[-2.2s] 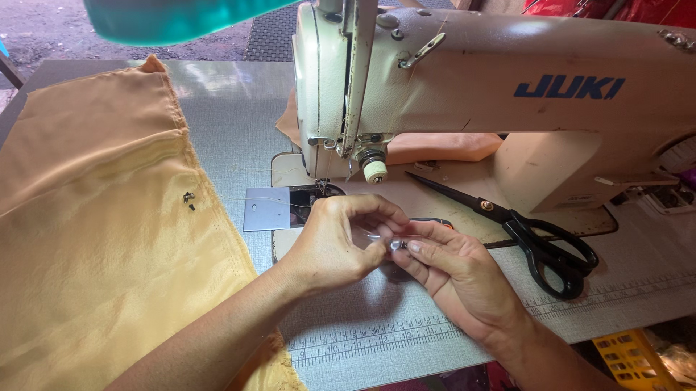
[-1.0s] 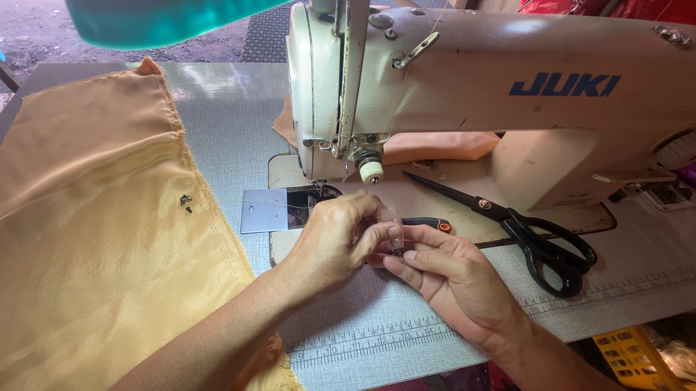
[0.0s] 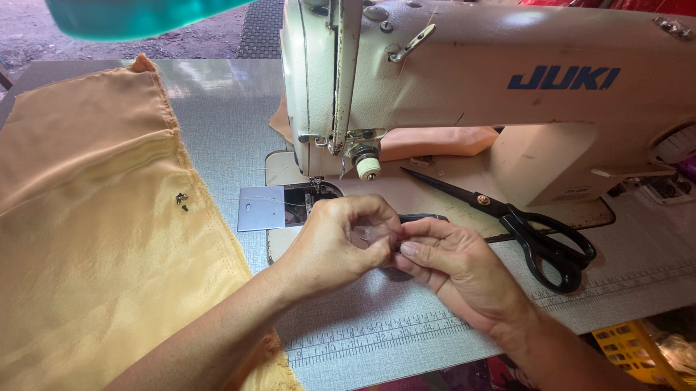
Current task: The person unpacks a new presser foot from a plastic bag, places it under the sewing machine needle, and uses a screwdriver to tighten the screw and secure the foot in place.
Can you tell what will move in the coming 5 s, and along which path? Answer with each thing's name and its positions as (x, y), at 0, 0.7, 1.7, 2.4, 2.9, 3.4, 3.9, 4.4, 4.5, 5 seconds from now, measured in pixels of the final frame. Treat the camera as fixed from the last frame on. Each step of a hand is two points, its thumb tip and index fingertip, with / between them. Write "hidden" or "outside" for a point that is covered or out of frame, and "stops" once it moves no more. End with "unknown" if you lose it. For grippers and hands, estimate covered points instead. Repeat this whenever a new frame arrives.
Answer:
small clear plastic bag: (375, 234) (382, 242) (398, 280) (380, 248) hidden hidden hidden hidden hidden hidden
small metal presser foot: hidden (439, 262) (438, 262) (446, 288) stops
bunch of small dark screws: (182, 201) (182, 201) (182, 201) (182, 201) (182, 201) (182, 201) hidden hidden hidden (168, 210)
left hand: (390, 240)/(395, 231) (379, 262)/(368, 265) (392, 308)/(377, 302) (374, 269)/(363, 269) (375, 363)/(390, 354) (187, 200)/(195, 195) (183, 212)/(180, 209) (174, 208)/(178, 209) (174, 210)/(178, 208) (164, 199)/(167, 193)
right hand: (415, 243)/(399, 229) (435, 246)/(423, 241) (438, 278)/(436, 248) (458, 308)/(463, 292) (460, 274)/(460, 265) (449, 284)/(445, 276) stops

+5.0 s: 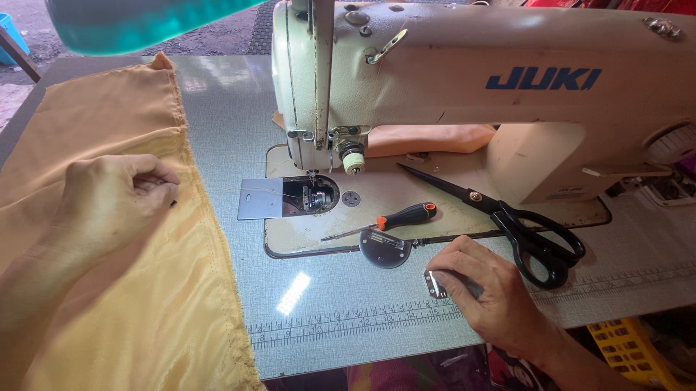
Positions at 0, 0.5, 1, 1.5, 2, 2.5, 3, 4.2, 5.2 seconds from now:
small metal presser foot: (434, 283) (434, 283) (434, 283) (434, 283) (434, 283) (434, 283) (434, 283) (432, 288) (427, 306)
left hand: (171, 190)/(173, 184) (172, 203)/(173, 201) (170, 203)/(172, 211) (308, 253)/(316, 243) (443, 264)/(455, 235) (449, 238)/(449, 230) (403, 255)/(407, 242) (433, 307)/(428, 284) (416, 326)/(415, 297)
right hand: (435, 278)/(432, 272) (437, 278)/(432, 272) (435, 278)/(431, 273) (454, 242)/(407, 240) (480, 222)/(458, 229) (641, 200)/(630, 197) (655, 190)/(650, 181) (649, 160)/(648, 154) (453, 259)/(444, 249)

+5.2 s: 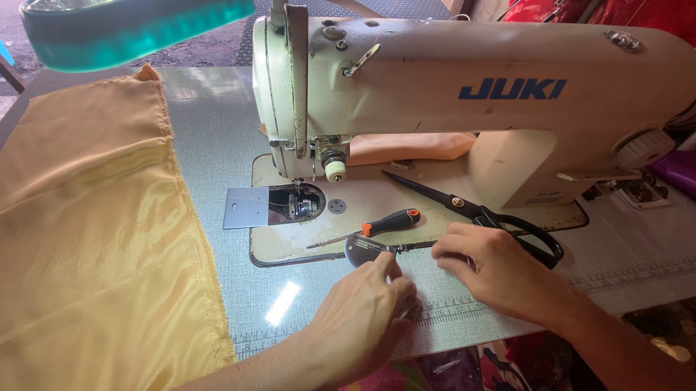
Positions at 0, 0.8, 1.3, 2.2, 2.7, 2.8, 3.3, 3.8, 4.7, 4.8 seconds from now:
small metal presser foot: (413, 311) (396, 314) (394, 283) (290, 202) (250, 185) hidden hidden hidden (294, 205) (294, 207)
left hand: (403, 331)/(402, 302) (386, 324)/(392, 312) (393, 298)/(395, 274) (293, 216)/(288, 192) (243, 177)/(255, 179) (245, 184)/(258, 189) (274, 204)/(274, 215) (300, 124)/(305, 126) (285, 202)/(290, 204) (286, 205)/(288, 207)
right hand: (438, 264)/(430, 254) (419, 243)/(419, 238) (408, 278)/(405, 266) (356, 212)/(341, 206) (326, 211)/(329, 211) (327, 211)/(330, 210) (333, 206)/(330, 201) (332, 198)/(326, 191) (335, 201)/(332, 202) (334, 199)/(331, 200)

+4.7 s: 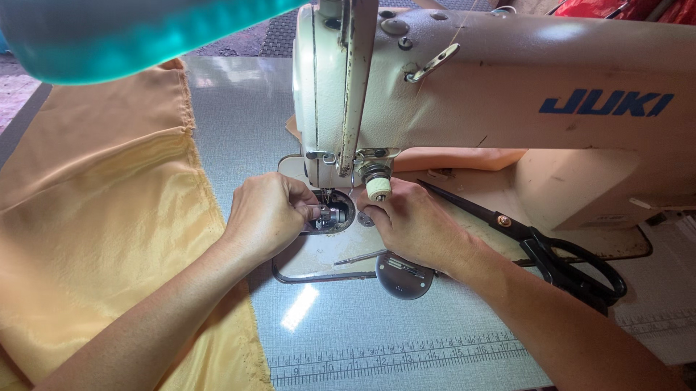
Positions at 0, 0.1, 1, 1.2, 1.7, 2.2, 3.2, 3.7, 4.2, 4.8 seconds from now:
right hand: (365, 210)/(360, 210) (365, 208)/(360, 208) (368, 223)/(338, 218) (368, 224)/(337, 219) (359, 223)/(337, 212) (342, 223)/(335, 212) (334, 223)/(325, 214) (321, 224)/(319, 216) stops

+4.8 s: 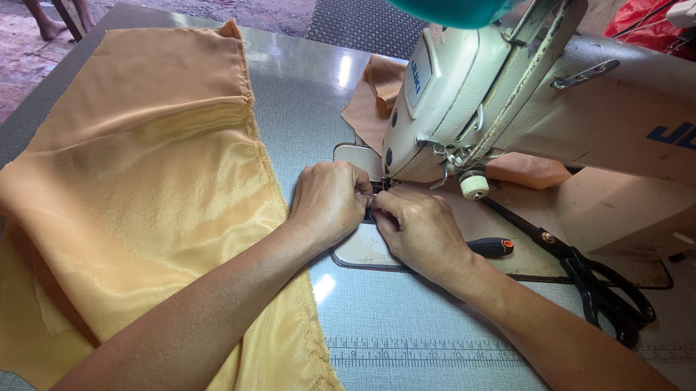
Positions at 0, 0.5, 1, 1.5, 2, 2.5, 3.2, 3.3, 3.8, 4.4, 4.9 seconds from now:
black and orange screwdriver: (483, 248) (483, 248) (483, 248) (483, 248) (483, 248) (483, 248) (466, 228) (474, 227) (487, 249) (429, 216) (411, 200)
left hand: (363, 197)/(366, 201) (365, 200)/(367, 203) (364, 200)/(369, 204) (371, 211)/(378, 199) (368, 200)/(374, 200) (372, 202)/(374, 201) (367, 200)/(374, 200) (367, 200)/(372, 201) (375, 213)/(374, 203) (366, 207)/(375, 202) (373, 206)/(376, 203)
right hand: (378, 213)/(376, 206) (388, 215)/(379, 205) (387, 218)/(379, 207) (385, 220)/(380, 209) (388, 220)/(378, 209) (463, 230)/(441, 216) (504, 237)/(492, 211) (529, 240)/(515, 213) (544, 255)/(527, 222) (477, 244)/(448, 218) (457, 222)/(425, 192)

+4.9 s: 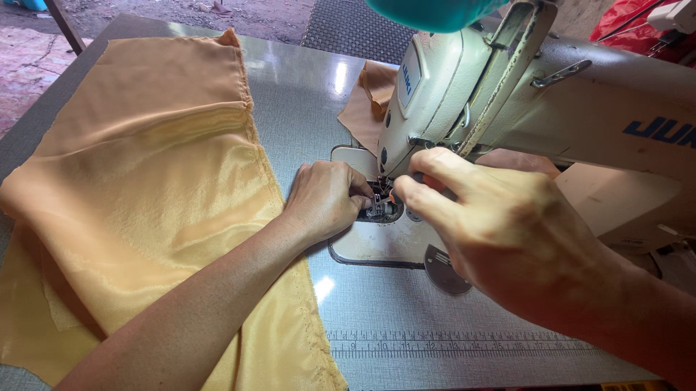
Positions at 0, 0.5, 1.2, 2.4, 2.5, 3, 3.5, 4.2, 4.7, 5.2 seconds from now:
black and orange screwdriver: (400, 193) (401, 164) (400, 165) hidden hidden (377, 192) hidden hidden hidden hidden
right hand: (444, 214)/(413, 185) (407, 187)/(407, 173) (411, 193)/(402, 178) (370, 152)/(370, 130) (373, 150)/(371, 131) (383, 158)/(374, 136) (385, 158)/(378, 140) (387, 159)/(378, 140) (387, 161)/(378, 140) (380, 159)/(377, 144)

